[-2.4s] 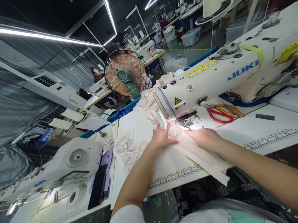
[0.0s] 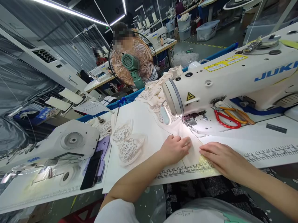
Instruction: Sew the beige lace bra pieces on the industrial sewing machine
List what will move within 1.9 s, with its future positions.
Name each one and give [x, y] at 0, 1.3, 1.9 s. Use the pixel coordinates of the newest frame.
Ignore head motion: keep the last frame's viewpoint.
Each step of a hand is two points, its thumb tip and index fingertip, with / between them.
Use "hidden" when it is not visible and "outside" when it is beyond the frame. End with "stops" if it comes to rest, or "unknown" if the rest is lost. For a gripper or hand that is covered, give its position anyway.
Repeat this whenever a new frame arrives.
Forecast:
beige lace bra piece: [163, 116] [160, 109] [158, 109]
left hand: [188, 152]/[190, 145] [181, 137]/[187, 133] [179, 136]/[186, 135]
right hand: [207, 157]/[199, 154] [196, 140]/[189, 138] [195, 139]/[187, 135]

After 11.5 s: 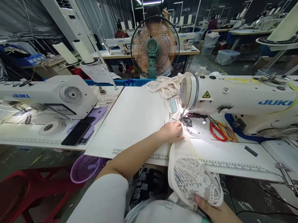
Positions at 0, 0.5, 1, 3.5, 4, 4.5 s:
beige lace bra piece: [193, 177] [194, 174] [194, 174] hidden hidden [183, 158]
right hand: [196, 192]/[189, 177] [198, 189]/[187, 171] [198, 189]/[186, 171] unknown

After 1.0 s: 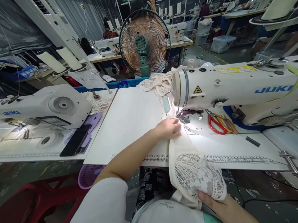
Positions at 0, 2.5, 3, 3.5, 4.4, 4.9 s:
beige lace bra piece: [195, 173] hidden hidden [182, 158] [184, 161] [179, 155]

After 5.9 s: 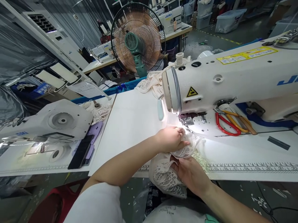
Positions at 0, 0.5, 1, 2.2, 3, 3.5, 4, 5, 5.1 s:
beige lace bra piece: [170, 161] [168, 159] [169, 157] [170, 152] [166, 142] [166, 137] [163, 135] [169, 136] [168, 136]
left hand: [189, 144]/[181, 138] [187, 144]/[180, 135] [180, 139]/[180, 128] [183, 150]/[186, 145] [175, 132]/[180, 131] [174, 127]/[178, 126] [174, 127]/[174, 127] [170, 133]/[173, 130] [170, 134]/[174, 131]
right hand: [178, 157]/[172, 153] [177, 152]/[172, 147] [177, 151]/[172, 143] [193, 153]/[186, 146] [188, 144]/[183, 137] [188, 144]/[182, 139] [189, 143]/[183, 139] [181, 149]/[184, 155] [183, 150]/[182, 152]

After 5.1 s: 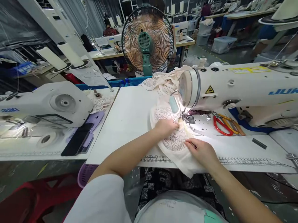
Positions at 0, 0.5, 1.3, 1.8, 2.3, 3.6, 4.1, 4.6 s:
beige lace bra piece: [172, 130] [174, 130] [174, 132] [174, 132] [174, 132] [175, 128] [174, 126] [172, 122]
left hand: [174, 129]/[177, 127] [175, 126]/[181, 123] [176, 129]/[182, 125] [180, 127]/[182, 126] [186, 134]/[183, 127] [185, 129]/[180, 127] [180, 144]/[175, 127] [178, 139]/[174, 123]
right hand: [187, 142]/[185, 145] [189, 140]/[186, 137] [189, 141]/[187, 137] [190, 140]/[187, 137] [190, 140]/[187, 137] [191, 134]/[186, 132] [197, 140]/[190, 139] [194, 137]/[188, 135]

